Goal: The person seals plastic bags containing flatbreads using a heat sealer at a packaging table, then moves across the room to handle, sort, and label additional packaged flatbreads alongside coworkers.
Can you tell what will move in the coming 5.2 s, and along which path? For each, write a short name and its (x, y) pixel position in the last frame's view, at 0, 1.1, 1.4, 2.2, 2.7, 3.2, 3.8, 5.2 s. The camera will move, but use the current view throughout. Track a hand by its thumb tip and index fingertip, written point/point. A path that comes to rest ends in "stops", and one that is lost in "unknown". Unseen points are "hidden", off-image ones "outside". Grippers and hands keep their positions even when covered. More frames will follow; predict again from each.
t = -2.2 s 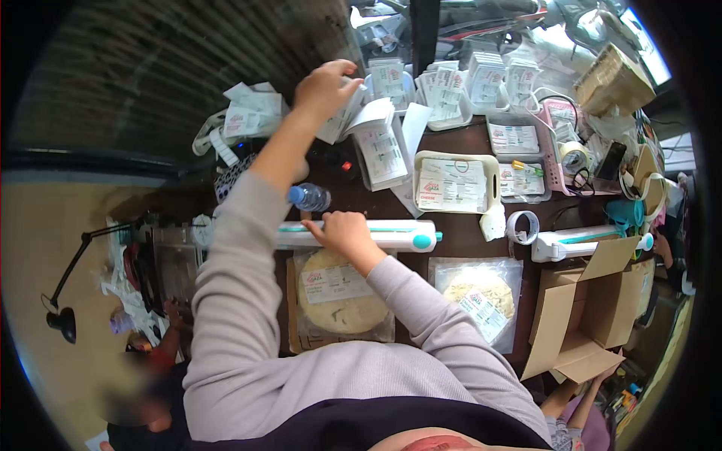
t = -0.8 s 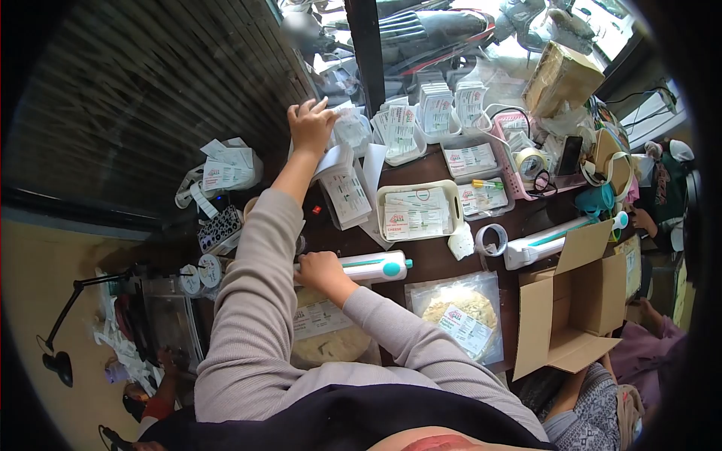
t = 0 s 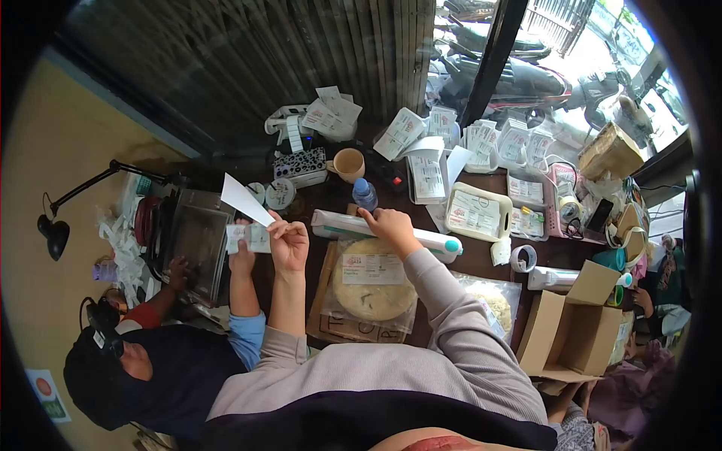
bagged round flatbread with label: (371, 281) (371, 281) (384, 284) (479, 337) (485, 328) (499, 345) (415, 421) hidden
left hand: (268, 220)/(269, 210) (331, 305)/(323, 303) (347, 288)/(343, 283) (433, 409)/(428, 405) (446, 359)/(442, 354) (437, 364)/(427, 369) (279, 390)/(304, 403) outside
right hand: (362, 212)/(379, 222) (365, 363)/(374, 353) (373, 371)/(381, 362) (499, 359)/(501, 341) (502, 327)/(520, 319) (491, 329)/(516, 314) (299, 401)/(286, 390) (244, 448)/(243, 445)

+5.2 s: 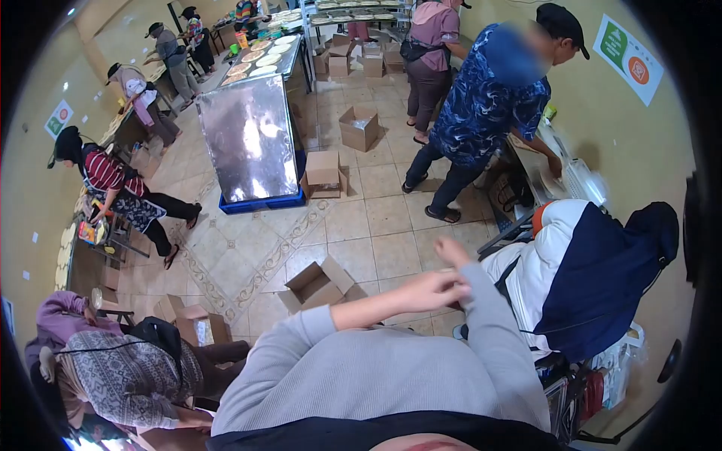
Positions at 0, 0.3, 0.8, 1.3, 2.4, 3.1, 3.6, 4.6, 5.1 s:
left hand: (464, 288)/(467, 287) (527, 303)/(527, 292) (525, 358)/(527, 355) (505, 300)/(508, 283) (470, 119)/(476, 137) (454, 113)/(453, 126) (468, 120)/(469, 131) (495, 38)/(494, 35) unknown
right hand: (435, 244)/(437, 243) (463, 190)/(470, 188) (576, 128)/(563, 132) (569, 131)/(557, 120) (451, 222)/(452, 229) (427, 206)/(424, 214) (484, 197)/(481, 205) (552, 75)/(550, 60) unknown

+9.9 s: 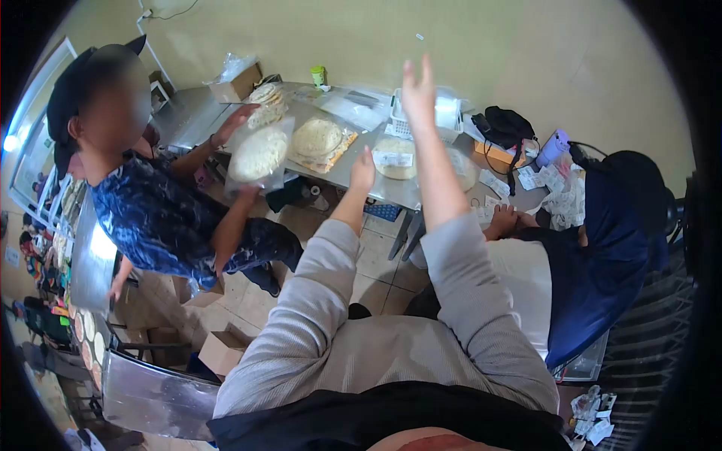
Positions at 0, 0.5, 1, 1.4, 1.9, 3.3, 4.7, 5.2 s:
left hand: (367, 144)/(363, 150) (386, 16)/(392, 22) (424, 113)/(428, 139) (438, 111)/(445, 130) (439, 97)/(446, 106) (390, 96)/(377, 111) (423, 238)/(423, 241) (344, 178)/(338, 161)
right hand: (407, 72)/(427, 66) (404, 124)/(418, 126) (458, 59)/(477, 61) (466, 35)/(481, 36) (469, 6)/(497, 8) (482, 45)/(469, 55) (451, 168)/(442, 183) outside

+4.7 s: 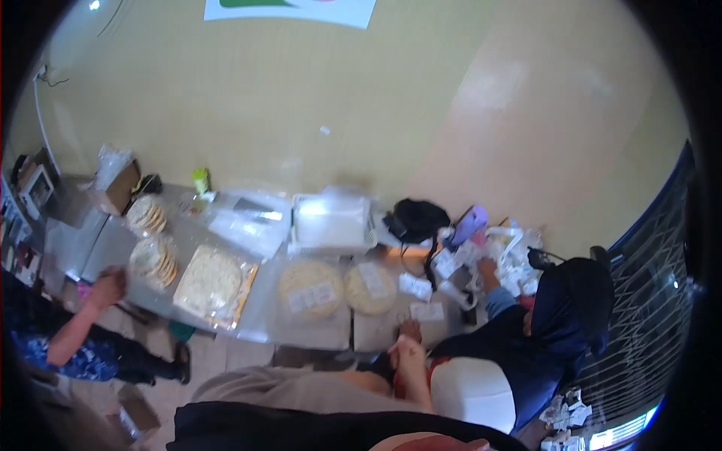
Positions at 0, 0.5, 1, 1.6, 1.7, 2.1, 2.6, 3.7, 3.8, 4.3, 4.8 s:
left hand: (384, 407)/(379, 402) (280, 370)/(261, 340) (111, 301)/(115, 306) (324, 412)/(308, 397) (352, 416)/(332, 402) (229, 371)/(225, 384) (144, 300)/(143, 325) (307, 337)/(290, 345) (295, 339)/(282, 350) (201, 294)/(194, 301) (267, 298)/(258, 304)
right hand: (399, 338)/(390, 352) (278, 143)/(351, 113) (197, 313)/(202, 325) (336, 375)/(321, 385) (359, 360)/(343, 374) (215, 306)/(231, 324) (106, 251)/(128, 274) (367, 291)/(354, 318) (342, 284)/(336, 313) (190, 263)/(197, 277) (354, 322)/(350, 322)

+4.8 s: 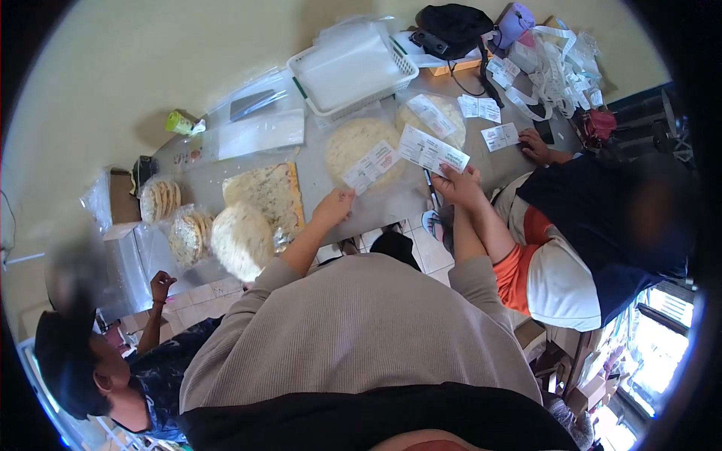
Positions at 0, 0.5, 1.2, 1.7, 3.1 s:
bagged round flatbread with label: (365, 154) (366, 151) (357, 154) (360, 157) (540, 382)
bagged round flatbread with label: (431, 122) (434, 118) (359, 149) (361, 153) (540, 378)
left hand: (352, 191)/(344, 198) (346, 162)/(350, 182) (329, 189)/(337, 199) (341, 188)/(344, 201) (558, 385)/(553, 385)
right hand: (446, 169)/(441, 170) (466, 118)/(463, 126) (407, 155)/(411, 162) (407, 169)/(402, 176) (520, 404)/(515, 403)

